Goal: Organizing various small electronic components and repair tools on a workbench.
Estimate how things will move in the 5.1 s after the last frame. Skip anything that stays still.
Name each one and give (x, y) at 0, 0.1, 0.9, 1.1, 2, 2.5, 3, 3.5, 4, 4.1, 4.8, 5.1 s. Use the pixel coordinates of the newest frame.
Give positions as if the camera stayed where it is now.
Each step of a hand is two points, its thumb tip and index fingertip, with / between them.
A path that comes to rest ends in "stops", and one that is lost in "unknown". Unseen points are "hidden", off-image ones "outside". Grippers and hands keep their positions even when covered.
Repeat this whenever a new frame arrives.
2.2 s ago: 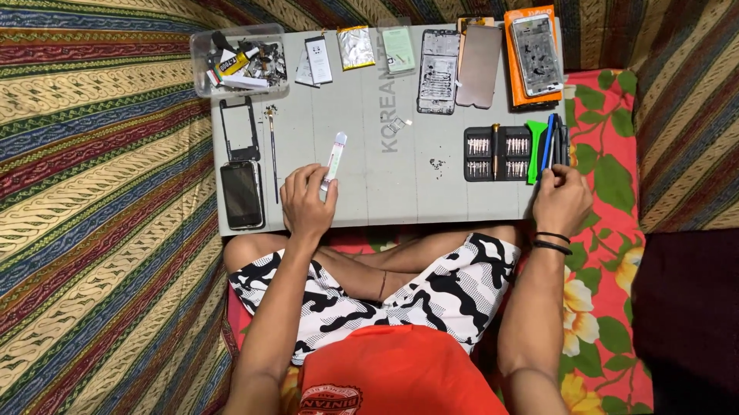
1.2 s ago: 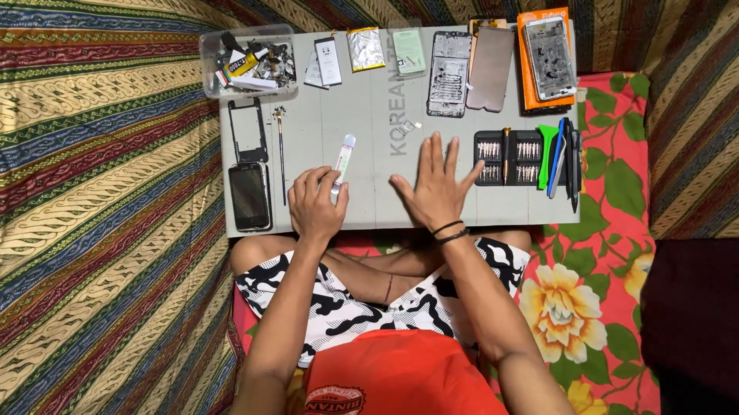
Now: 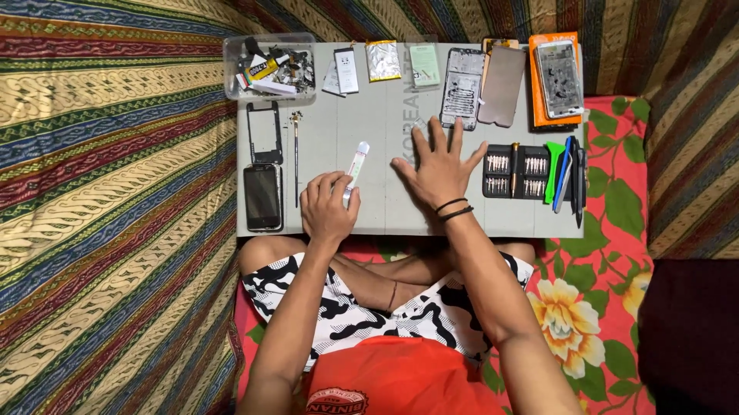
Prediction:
thin dark-handled paintbrush: (297, 160) (297, 160) (297, 160) (297, 160) (297, 160) (297, 160) (297, 160) (297, 160) (304, 170) (297, 159) (409, 119) (422, 135)
left hand: (356, 188)/(350, 181) (356, 188)/(350, 180) (356, 188)/(350, 181) (356, 188)/(351, 181) (355, 188)/(351, 182) (352, 189)/(350, 181) (351, 189)/(350, 182) (354, 189)/(352, 183) (355, 190)/(352, 185) (356, 190)/(352, 185) (366, 166)/(356, 148) (374, 167)/(373, 162)
right hand: (397, 159)/(413, 132) (399, 146)/(421, 123) (407, 132)/(412, 130) (409, 128)/(414, 131) (380, 130)/(378, 120) (347, 83)/(350, 80) (326, 97)/(325, 73) (324, 128)/(318, 131) (309, 147)/(309, 150) (311, 138)/(311, 140) (395, 136)/(390, 128) (407, 148)/(403, 140)

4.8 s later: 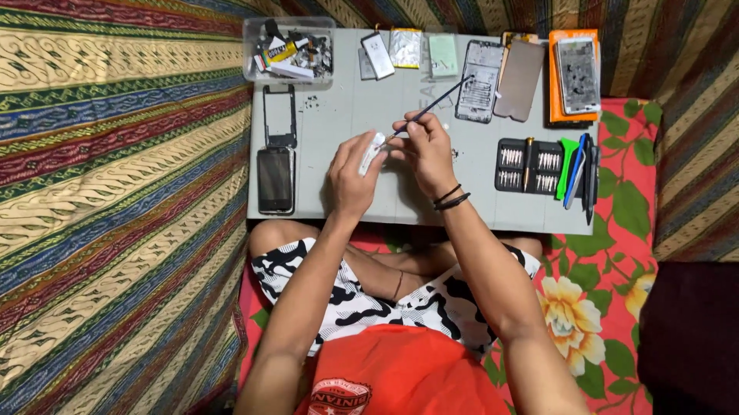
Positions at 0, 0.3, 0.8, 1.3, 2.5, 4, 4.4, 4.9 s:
thin dark-handled paintbrush: (427, 108) (441, 124) (429, 199) (554, 186) hidden (533, 174) stops
gray-brown phone screen panel: (520, 80) (520, 80) (520, 80) (520, 80) (526, 65) (522, 80) stops
left hand: (383, 153)/(374, 134) (390, 154)/(390, 149) (396, 189)/(388, 189) (361, 164)/(354, 163) (368, 167)/(358, 164) stops
right hand: (412, 124)/(407, 116) (424, 137)/(420, 130) (451, 208)/(450, 205) (551, 192)/(560, 181) (496, 93)/(501, 91) (421, 174)/(456, 141) (422, 160)/(463, 132) (420, 159)/(456, 128)

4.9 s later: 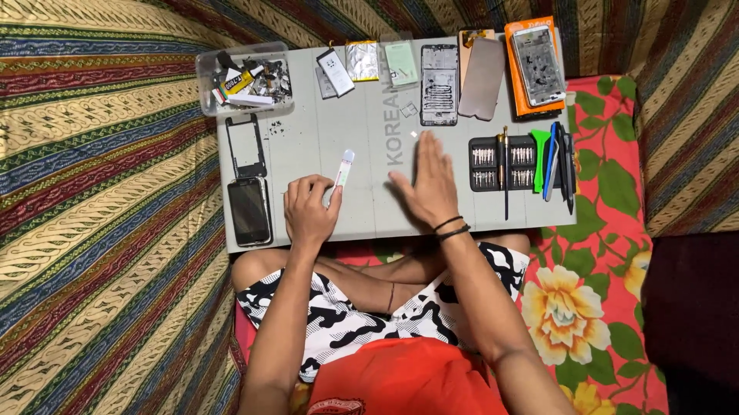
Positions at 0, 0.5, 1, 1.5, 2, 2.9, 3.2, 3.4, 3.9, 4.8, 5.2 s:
flat white-handled blade tool: (342, 176) (342, 175) (344, 177) (334, 176) (368, 228) (366, 226) (380, 188) (370, 213) (392, 179) (449, 169) (447, 168)
left hand: (341, 188)/(332, 187) (343, 188)/(332, 185) (338, 186)/(333, 181) (326, 186)/(322, 183) (322, 193)/(316, 181) (314, 199)/(314, 185) (315, 200)/(316, 186) (313, 201)/(315, 187) (357, 186)/(339, 173) (392, 203)/(369, 168) (375, 170)/(355, 141)
right hand: (388, 172)/(422, 135) (372, 168)/(389, 136) (374, 219)/(370, 201) (366, 216)/(366, 181) (377, 226)/(378, 222) (378, 224)/(376, 221) (395, 190)/(397, 188) (380, 216)/(380, 210) (402, 185)/(403, 181) (449, 176)/(466, 155) (443, 178)/(450, 161)

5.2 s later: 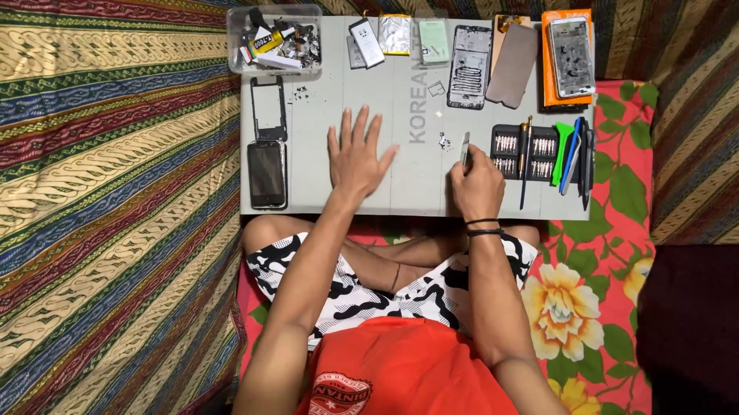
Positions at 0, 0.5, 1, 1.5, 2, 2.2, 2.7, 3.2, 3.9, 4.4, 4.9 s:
flat white-handled blade tool: (465, 154) (442, 134) (412, 141) (416, 145) (413, 136) (380, 134) (379, 130) (404, 178) (386, 160) (348, 131) (386, 146)
pile of tiny screws and silver bits: (443, 142) (422, 138) (404, 140) (404, 143) (389, 144) (376, 139) (376, 143) (382, 146) (367, 126) stops
left hand: (396, 148)/(378, 118) (347, 137)/(334, 124) (350, 138)/(338, 129) (372, 141)/(336, 115) (379, 147)/(343, 116) (376, 146)/(344, 117) (381, 155)/(356, 121) (337, 145)/(337, 127) (329, 140)/(334, 131) stops
right hand: (461, 164)/(469, 148) (443, 144)/(448, 131) (415, 148)/(415, 140) (419, 157)/(421, 147) (413, 146)/(417, 134) (383, 144)/(384, 134) (386, 144)/(386, 136) (414, 174)/(411, 172) (401, 157)/(396, 153) (368, 127)/(362, 123) (397, 144)/(393, 139)

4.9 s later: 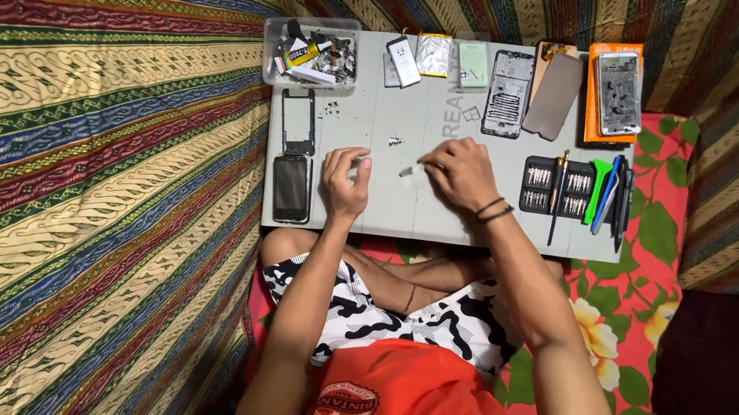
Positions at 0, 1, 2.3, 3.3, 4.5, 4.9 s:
flat white-handled blade tool: (416, 167) (392, 142) (363, 103) (339, 104) (337, 120) (342, 113)
scatter of tiny black screws: (331, 110) (331, 110) (331, 110) (333, 120) (336, 130) (338, 133)
left hand: (366, 159)/(369, 154) (370, 160)/(371, 162) (355, 158)/(361, 165) stops
right hand: (428, 166)/(424, 161) (400, 140)/(396, 137) (380, 102)/(382, 105) (359, 100)/(354, 101) (353, 112)/(350, 113) (360, 107)/(354, 108)

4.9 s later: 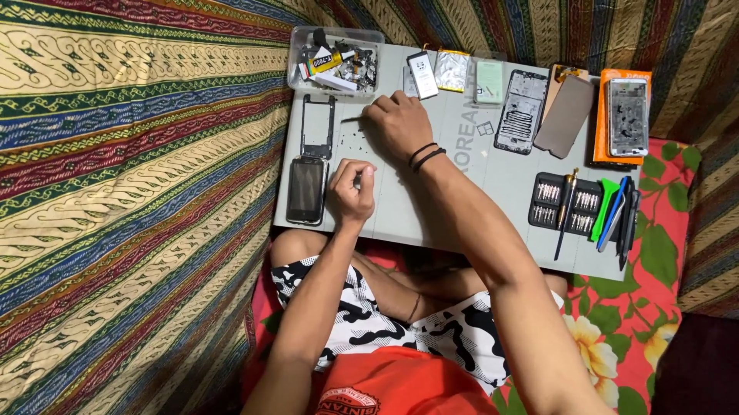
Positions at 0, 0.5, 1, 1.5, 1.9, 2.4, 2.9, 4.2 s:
flat white-handled blade tool: (358, 119) (359, 123) (349, 135) (354, 136) (381, 151) (372, 143) (447, 156) (445, 156)
scatter of tiny black screws: (353, 138) (353, 140) (351, 145) (362, 152) (374, 162) (375, 160) (383, 151) (383, 151)
left hand: (368, 166)/(374, 172) (371, 166)/(378, 172) (388, 177)/(373, 197) (361, 176)/(361, 192) (348, 175)/(358, 173) (348, 175)/(351, 161) (373, 149)/(374, 152) (339, 140)/(334, 129)
right hand: (376, 114)/(370, 115) (376, 119)/(370, 120) (359, 128)/(358, 127) (362, 126)/(363, 126) (393, 139)/(391, 142) (385, 131)/(381, 133) (459, 161)/(452, 157) (457, 162)/(453, 156)

